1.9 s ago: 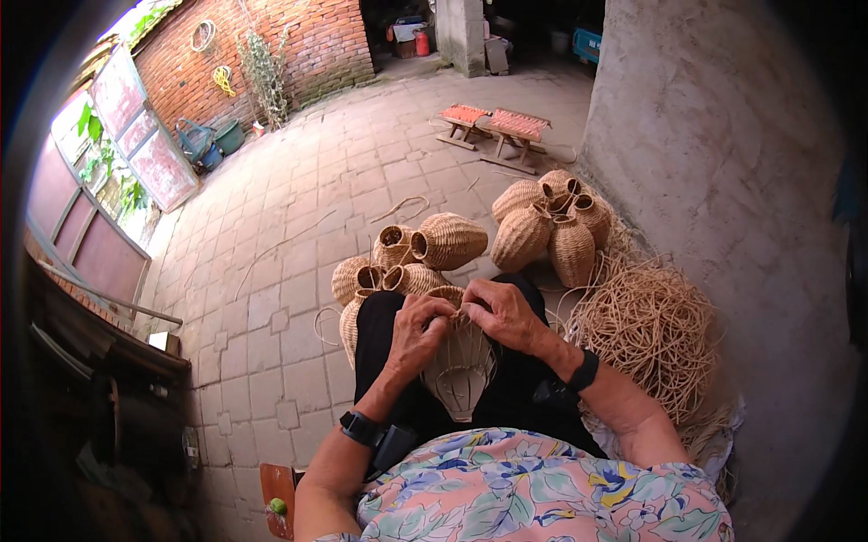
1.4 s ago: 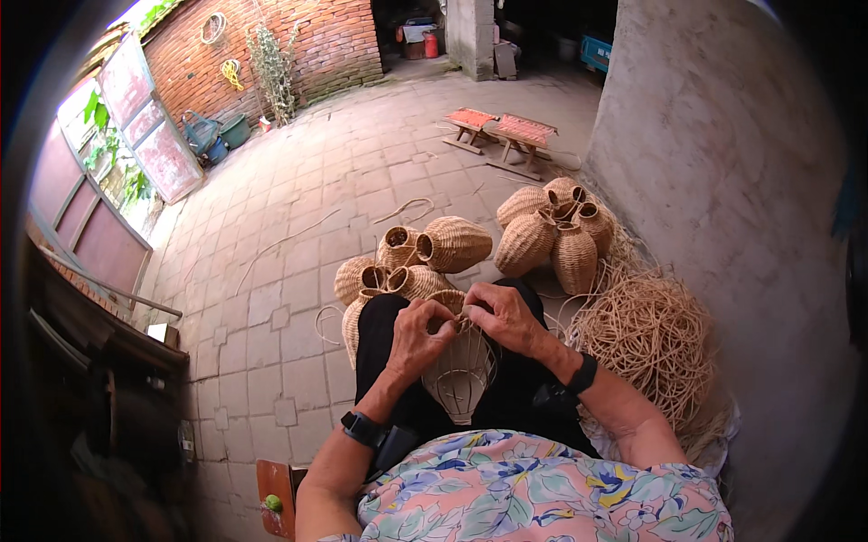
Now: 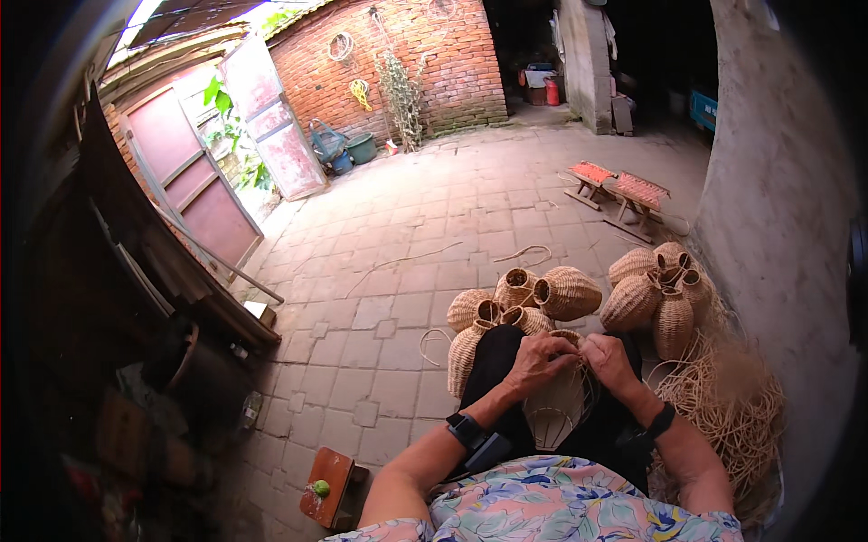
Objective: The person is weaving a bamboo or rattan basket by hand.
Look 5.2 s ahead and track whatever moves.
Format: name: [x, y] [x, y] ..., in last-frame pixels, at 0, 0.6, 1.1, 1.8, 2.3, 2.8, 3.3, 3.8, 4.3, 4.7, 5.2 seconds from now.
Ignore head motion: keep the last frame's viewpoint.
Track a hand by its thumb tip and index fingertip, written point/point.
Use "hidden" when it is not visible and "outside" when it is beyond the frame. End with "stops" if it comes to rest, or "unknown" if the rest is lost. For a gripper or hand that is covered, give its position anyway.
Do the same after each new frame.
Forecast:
right hand: [580, 346]/[587, 351] [580, 344]/[586, 346] [580, 345]/[584, 345] [586, 346]/[589, 343] [582, 351]/[580, 353] [587, 355]/[587, 351] [590, 356]/[591, 350] [590, 354]/[590, 349] [587, 365]/[591, 358] [593, 348]/[594, 361] [586, 352]/[588, 369]

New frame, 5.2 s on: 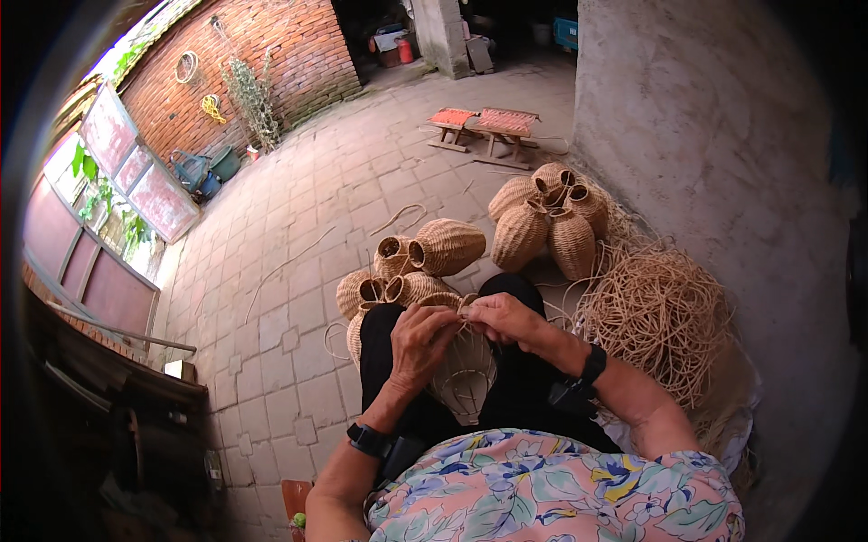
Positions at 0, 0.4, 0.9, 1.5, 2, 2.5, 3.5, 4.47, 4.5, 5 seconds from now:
long twisted straw weaving cord: [464, 309] [463, 312] [462, 303] [462, 299] hidden hidden [463, 291] [463, 333] [463, 334] [470, 345]
left hand: [455, 327]/[454, 318] [458, 323]/[452, 315] [458, 319]/[456, 313] [455, 311]/[449, 305] [452, 306]/[446, 300] [444, 305]/[430, 303] [441, 299]/[438, 309] [443, 309]/[439, 313] [444, 310]/[438, 314] [435, 316]/[441, 320]
right hand: [467, 312]/[476, 328] [463, 305]/[470, 316] [464, 301]/[466, 310] [462, 301]/[467, 308] [446, 284]/[455, 291] [439, 286]/[447, 293] [470, 332]/[467, 325] [467, 374]/[473, 365] [468, 379]/[472, 370] [488, 391]/[487, 384]

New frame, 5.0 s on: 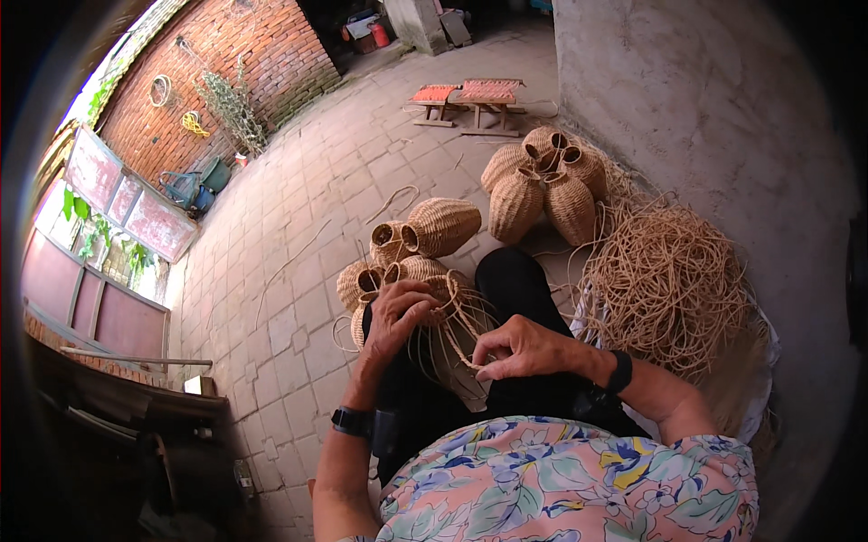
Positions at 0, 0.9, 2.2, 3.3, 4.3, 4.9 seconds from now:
long twisted straw weaving cord: [464, 332] [452, 303] [452, 298] [493, 299] [475, 301] [530, 306]
left hand: [424, 305]/[433, 307] [442, 306]/[447, 298] [447, 308]/[437, 288] [435, 299]/[419, 277] [433, 299]/[420, 282] [417, 302]/[420, 282]
right hand: [486, 379]/[485, 370] [464, 338]/[470, 321] [459, 309]/[465, 303] [503, 280]/[508, 274] [490, 309]/[491, 301] [678, 310]/[680, 317]

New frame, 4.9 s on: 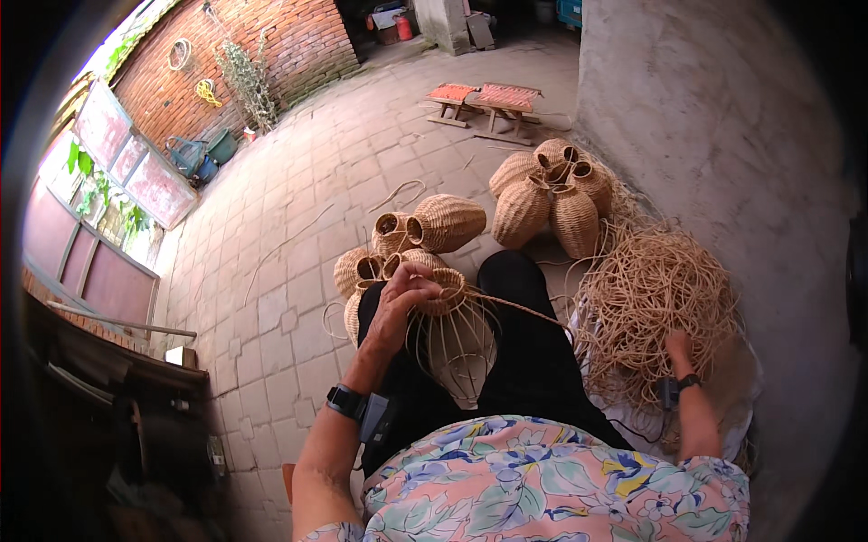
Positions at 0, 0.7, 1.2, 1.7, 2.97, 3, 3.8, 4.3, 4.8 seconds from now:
long twisted straw weaving cord: [529, 310] [509, 280] [458, 306] [555, 272] [529, 279] [530, 275] [522, 275] [520, 315] [504, 314]
left hand: [424, 292]/[428, 272] [431, 302]/[437, 286] [444, 312]/[443, 304] [442, 312]/[444, 303] [441, 313]/[441, 306] [441, 313]/[441, 306] [436, 302]/[438, 304] [445, 308]/[441, 307] [446, 311]/[439, 307]
right hand: [670, 332]/[671, 339] [455, 306]/[457, 298] [480, 316]/[477, 307] [708, 226]/[723, 229] [744, 259]/[746, 269] [738, 267]/[743, 278] [643, 242]/[643, 235] [632, 281]/[637, 279] [511, 272]/[508, 271]

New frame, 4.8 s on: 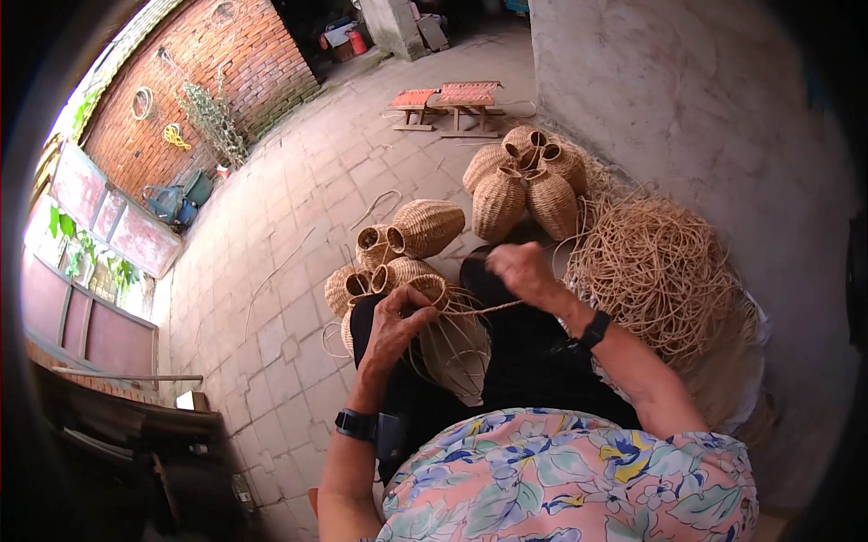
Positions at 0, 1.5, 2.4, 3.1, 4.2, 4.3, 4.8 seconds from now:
long twisted straw weaving cord: [491, 308] [513, 297] [444, 307] [444, 300] [446, 315] [447, 314] [432, 321]
left hand: [434, 313]/[427, 311] [423, 307]/[412, 289] [336, 282]/[336, 282] [373, 312]/[372, 306] [386, 319]/[389, 317] [398, 326]/[397, 322] [403, 391]/[408, 389]
right hand: [491, 265]/[489, 264] [440, 305]/[440, 299] [474, 351]/[478, 344] [481, 350]/[486, 347] [485, 348]/[491, 346] [486, 347]/[491, 346] [485, 343]/[471, 342]

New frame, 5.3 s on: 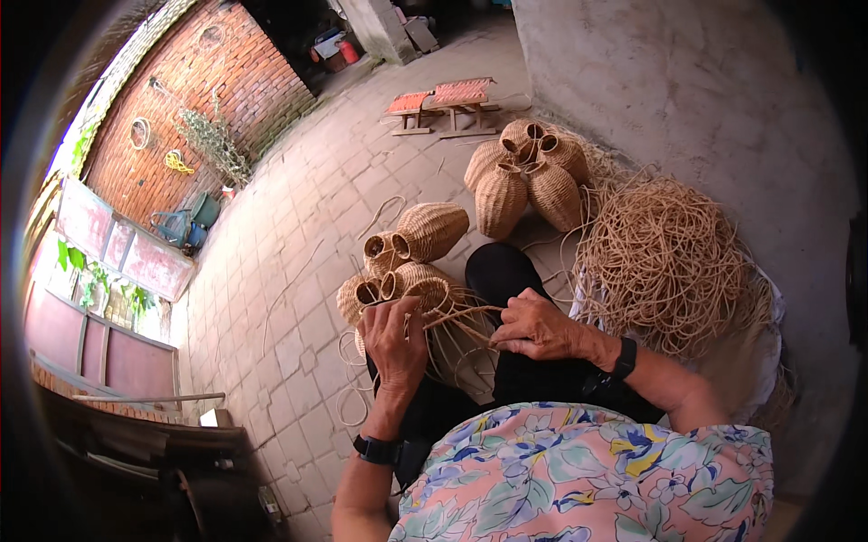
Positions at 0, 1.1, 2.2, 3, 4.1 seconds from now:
long twisted straw weaving cord: [465, 312] [469, 296] [431, 378] [434, 351] [520, 310]
left hand: [418, 313]/[419, 305] [430, 321]/[428, 320] [440, 309]/[433, 299] [447, 291]/[452, 275] [484, 357]/[480, 351]
right hand: [506, 350]/[497, 347] [488, 317]/[483, 316] [454, 311]/[454, 302] [455, 321]/[451, 305] [600, 300]/[599, 300]

